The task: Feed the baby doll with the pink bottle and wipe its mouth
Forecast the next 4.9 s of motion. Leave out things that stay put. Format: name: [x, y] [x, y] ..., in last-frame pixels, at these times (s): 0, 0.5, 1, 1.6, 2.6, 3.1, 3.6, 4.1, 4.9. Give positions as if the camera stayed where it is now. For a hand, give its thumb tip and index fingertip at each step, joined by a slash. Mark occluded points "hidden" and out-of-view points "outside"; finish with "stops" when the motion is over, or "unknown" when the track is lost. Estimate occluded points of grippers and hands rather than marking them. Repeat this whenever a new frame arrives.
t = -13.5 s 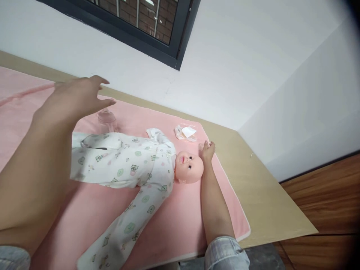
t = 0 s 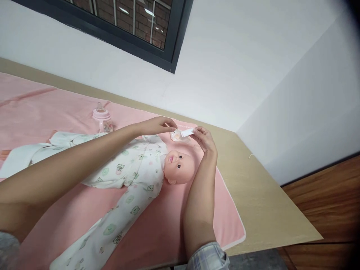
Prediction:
white folded wipe: [187, 133] [166, 138] [155, 140] [158, 149] [166, 157] [166, 154] [168, 153] [171, 151] [172, 153]
left hand: [177, 130]/[178, 130] [162, 132]/[170, 129] [155, 138]/[159, 137] [163, 148]/[162, 147] [167, 158]/[166, 163] [167, 155]/[168, 159] [168, 153]/[172, 156] [162, 149]/[174, 155] [163, 152]/[175, 157]
right hand: [193, 130]/[195, 131] [169, 135]/[169, 130] [163, 135]/[161, 134] [188, 129]/[183, 127] [183, 141]/[180, 140] stops

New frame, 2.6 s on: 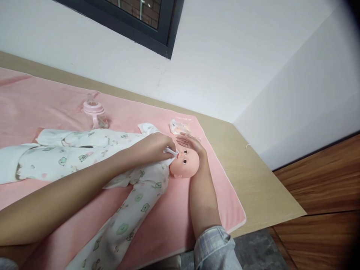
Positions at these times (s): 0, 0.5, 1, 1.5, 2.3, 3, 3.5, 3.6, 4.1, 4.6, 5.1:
white folded wipe: [170, 152] [170, 150] [172, 149] [175, 146] [176, 148] [173, 152] [172, 152] [171, 151] [170, 148] [174, 147] [176, 147]
left hand: [173, 154]/[172, 159] [173, 151]/[173, 154] [173, 148]/[177, 152] [167, 145]/[179, 150] [167, 147]/[180, 152] [171, 155]/[177, 157] [172, 154]/[176, 156] [172, 154]/[175, 156] [172, 150]/[175, 152] [174, 149]/[178, 151] [173, 149]/[180, 152]

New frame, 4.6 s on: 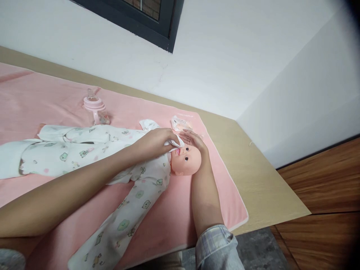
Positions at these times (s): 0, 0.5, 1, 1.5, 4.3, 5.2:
pink baby bottle: [96, 109] [96, 109] [96, 109] [96, 109] hidden [153, 115]
clear bottle cap: hidden hidden hidden hidden [199, 138] [173, 103]
white folded wipe: [176, 143] [178, 144] [179, 145] [176, 139] [185, 123] hidden
right hand: [186, 132]/[184, 130] [186, 132]/[184, 130] [185, 132]/[184, 130] [187, 131]/[185, 129] [197, 139]/[206, 132] [161, 115]/[174, 89]

